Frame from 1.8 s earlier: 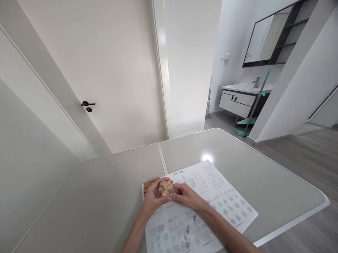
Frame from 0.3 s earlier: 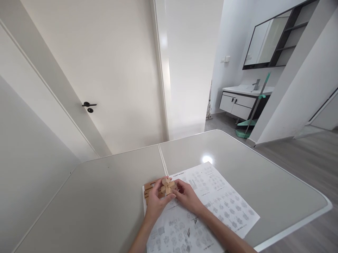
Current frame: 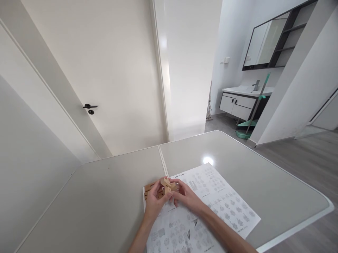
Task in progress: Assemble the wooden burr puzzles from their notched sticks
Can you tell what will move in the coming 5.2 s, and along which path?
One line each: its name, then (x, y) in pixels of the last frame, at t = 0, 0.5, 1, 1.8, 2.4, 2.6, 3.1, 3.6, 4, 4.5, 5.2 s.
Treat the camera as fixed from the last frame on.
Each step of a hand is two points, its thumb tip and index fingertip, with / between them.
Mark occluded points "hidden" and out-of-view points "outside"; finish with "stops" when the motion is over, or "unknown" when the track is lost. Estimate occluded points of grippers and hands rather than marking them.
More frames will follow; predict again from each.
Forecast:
pale notched wooden stick: (167, 187) (163, 185) (156, 179) (166, 186) (163, 187) (162, 186) (167, 188) (169, 189) (169, 192) (165, 195) (148, 226)
pale notched wooden stick: hidden hidden hidden hidden (170, 189) (170, 189) (171, 185) (172, 187) (173, 190) (170, 192) (151, 220)
pale notched wooden stick: (173, 186) (170, 185) (165, 184) (170, 185) (172, 183) (171, 184) (176, 183) (176, 185) (177, 189) (174, 191) (154, 215)
left hand: (170, 191)/(168, 178) (164, 186)/(164, 177) (153, 180)/(159, 175) (168, 189)/(166, 177) (168, 191)/(162, 180) (167, 189)/(160, 178) (171, 194)/(166, 181) (174, 195)/(171, 181) (176, 197)/(177, 182) (175, 202)/(174, 184) (156, 220)/(148, 208)
right hand: (171, 193)/(167, 183) (172, 187)/(166, 186) (172, 189)/(168, 187) (172, 189)/(169, 190) (178, 186)/(177, 185) (174, 187)/(175, 183) (176, 188)/(177, 184) (179, 182)/(178, 188) (178, 182)/(179, 192) (181, 179)/(179, 191) (195, 211)/(197, 223)

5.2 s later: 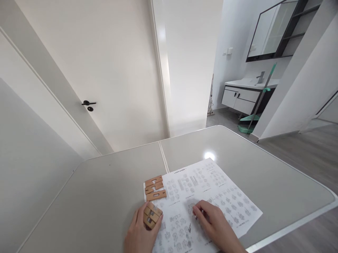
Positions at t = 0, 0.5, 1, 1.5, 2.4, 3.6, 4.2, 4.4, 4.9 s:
brown flat wooden slat with closed slot: (156, 195) (156, 195) (156, 195) (156, 195) (156, 195) (170, 190) (177, 175) (181, 168) (181, 166)
brown flat notched wooden slat: (154, 188) (154, 188) (154, 188) (154, 188) (159, 183) (170, 182) (173, 181) (173, 183) (182, 173)
brown flat notched wooden slat: (154, 181) (154, 181) (154, 181) (154, 181) (157, 177) (167, 174) (165, 176) stops
left hand: (156, 215)/(148, 203) (150, 202)/(139, 195) (134, 183)/(133, 182) (134, 184)/(134, 183) (158, 198)/(158, 181) (165, 177)/(163, 177) (169, 185)/(164, 187) (173, 189)/(166, 189) (180, 177)/(182, 182)
right hand: (195, 207)/(197, 218) (195, 212)/(195, 220) (194, 210)/(191, 212) (184, 173)/(181, 172) (184, 171)/(183, 171) (176, 193)/(175, 186) (182, 174)/(181, 177) (186, 168)/(184, 172) (187, 167)/(181, 168)

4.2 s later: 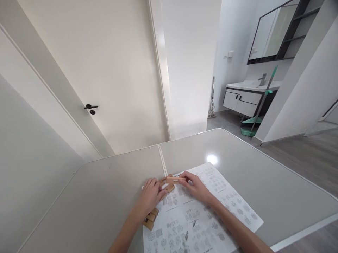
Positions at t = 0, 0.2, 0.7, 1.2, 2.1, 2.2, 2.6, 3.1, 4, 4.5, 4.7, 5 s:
brown flat wooden slat with closed slot: (175, 180) (179, 173) (180, 171) (178, 170) (175, 172) (174, 173) (171, 178) stops
brown flat notched wooden slat: (168, 188) (168, 189) (179, 179) (174, 179) (173, 180) (173, 180) (173, 177) (174, 179) stops
left hand: (167, 190)/(162, 192) (171, 194)/(164, 193) (178, 182)/(180, 187) (173, 182)/(176, 186) stops
right hand: (181, 179)/(179, 182) (184, 173)/(183, 177) (185, 172)/(180, 173) (185, 177)/(179, 169) (186, 181)/(176, 171) (186, 180)/(176, 171) (181, 184)/(171, 175) (184, 185)/(172, 175) (181, 184)/(172, 177) (179, 184)/(171, 178) stops

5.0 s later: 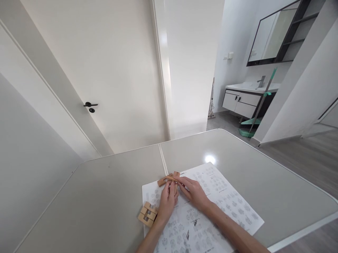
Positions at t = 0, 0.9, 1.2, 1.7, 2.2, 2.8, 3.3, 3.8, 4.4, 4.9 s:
brown flat notched wooden slat: (175, 181) (175, 181) (175, 180) (172, 180) (169, 179) stops
brown flat notched wooden slat: (163, 181) (163, 181) (163, 181) (163, 181) (162, 182) (176, 176) (183, 171) (189, 174) (185, 172) (183, 174)
left hand: (176, 182)/(178, 187) (175, 182)/(178, 189) (175, 182)/(178, 188) (172, 181)/(175, 187) (168, 181)/(172, 187) stops
right hand: (180, 185)/(173, 179) (180, 184)/(172, 177) (180, 184)/(172, 177) (179, 186)/(179, 170) (169, 182)/(163, 178) (176, 177)/(176, 180) (187, 171)/(183, 171) (190, 167)/(187, 173) (187, 171)/(185, 177) (186, 174)/(186, 181)

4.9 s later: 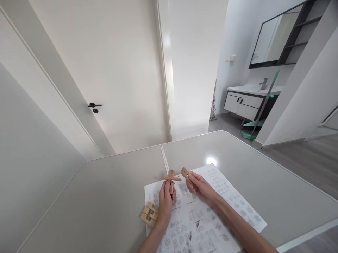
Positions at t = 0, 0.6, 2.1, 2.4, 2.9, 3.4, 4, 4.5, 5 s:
brown flat wooden slat with closed slot: (172, 179) (173, 179) (176, 182) (178, 182) (179, 180) stops
brown flat notched wooden slat: (171, 181) (175, 183) (178, 185) (179, 185) (180, 181) (181, 180) stops
brown flat notched wooden slat: (186, 174) (183, 179) (179, 181) (177, 181) (178, 178) stops
left hand: (169, 180)/(174, 188) (174, 182)/(177, 190) (177, 183)/(180, 192) (178, 185)/(181, 191) (179, 185)/(180, 192) (178, 184)/(182, 192) (171, 180)/(178, 194) stops
right hand: (189, 174)/(189, 182) (187, 179)/(179, 181) (186, 179)/(182, 181) (184, 179)/(182, 182) (185, 177)/(183, 180) (184, 179)/(181, 183) (183, 183)/(181, 189) (183, 183)/(181, 188) (183, 183)/(179, 187)

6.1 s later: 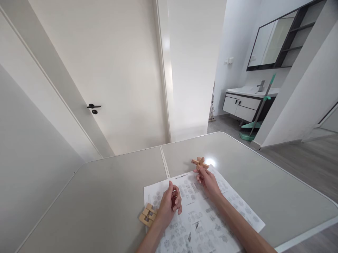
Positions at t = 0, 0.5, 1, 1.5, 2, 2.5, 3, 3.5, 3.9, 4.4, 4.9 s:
pale notched wooden stick: (146, 221) (146, 221) (146, 221) (147, 221) (148, 222) (158, 214) (172, 202) (168, 195) (170, 191) (173, 196) (174, 197)
pale notched wooden stick: (148, 215) (148, 215) (148, 215) (150, 215) (151, 216) (162, 210) (176, 199) stops
pale notched wooden stick: (152, 209) (152, 209) (152, 209) (152, 209) (154, 209) (165, 205) (179, 196) (180, 192) (178, 185) (173, 192) (173, 192)
left hand: (171, 181)/(179, 194) (172, 181)/(178, 194) (176, 183)/(180, 197) (163, 206)/(160, 204) (158, 217)/(146, 207) (166, 212)/(161, 200) (183, 208)/(176, 190) (176, 205)/(170, 186) (176, 200)/(170, 182) (179, 204)/(173, 186) (181, 207)/(174, 188)
right hand: (199, 166)/(197, 169) (202, 165)/(200, 166) (203, 164)/(201, 169) (193, 170)/(193, 176) (191, 172)/(191, 178) (188, 175)/(188, 181) (180, 199)/(182, 194) (182, 199)/(184, 197) (182, 189)/(177, 185) (179, 195)/(177, 191) (178, 194)/(177, 191)

